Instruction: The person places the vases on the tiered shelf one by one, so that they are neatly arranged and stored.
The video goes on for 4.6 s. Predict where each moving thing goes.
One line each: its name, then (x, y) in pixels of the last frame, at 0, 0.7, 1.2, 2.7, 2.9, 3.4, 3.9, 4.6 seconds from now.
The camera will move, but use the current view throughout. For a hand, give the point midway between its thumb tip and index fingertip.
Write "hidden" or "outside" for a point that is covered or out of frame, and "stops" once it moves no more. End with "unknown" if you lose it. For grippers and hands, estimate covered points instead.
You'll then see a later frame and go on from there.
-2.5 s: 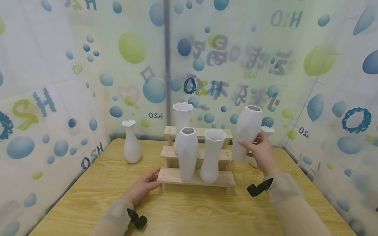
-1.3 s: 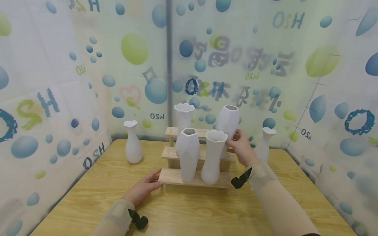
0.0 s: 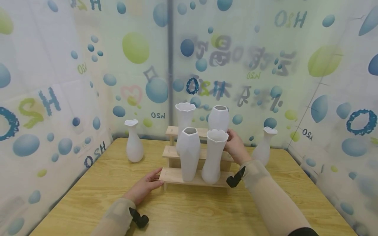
white narrow-necked bulb vase: (263, 148) (263, 148) (263, 148) (263, 148) (263, 148) (262, 149) (261, 141) (259, 123)
right hand: (216, 135) (216, 138) (224, 146) (260, 152) (259, 154) (259, 154) (257, 146) (255, 128)

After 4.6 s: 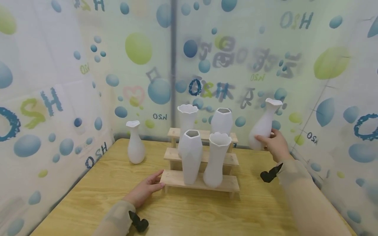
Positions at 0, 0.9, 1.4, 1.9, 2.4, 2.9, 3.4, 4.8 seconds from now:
white narrow-necked bulb vase: (263, 126) (242, 113) (236, 113) (233, 111) (231, 109) stops
right hand: (259, 131) (238, 118) (231, 120) (228, 120) (226, 119) (225, 120) (231, 125) (238, 169)

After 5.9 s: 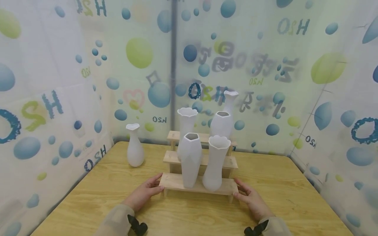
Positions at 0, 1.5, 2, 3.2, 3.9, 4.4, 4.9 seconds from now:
white narrow-necked bulb vase: (135, 146) (135, 146) (135, 146) (134, 146) (136, 141) (139, 136) (141, 128)
left hand: (160, 179) (124, 154) (125, 147) (132, 151) (134, 145) (137, 140) (139, 134)

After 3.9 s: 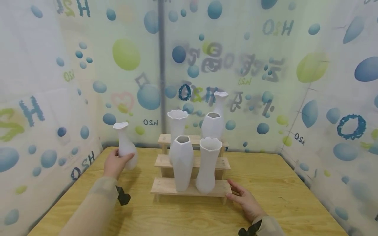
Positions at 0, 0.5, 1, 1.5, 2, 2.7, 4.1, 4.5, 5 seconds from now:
white narrow-necked bulb vase: (126, 146) (129, 140) (131, 133) (137, 125) (145, 118) (158, 114) (166, 113) stops
left hand: (124, 150) (127, 145) (129, 138) (135, 131) (144, 124) (155, 120) (164, 121) stops

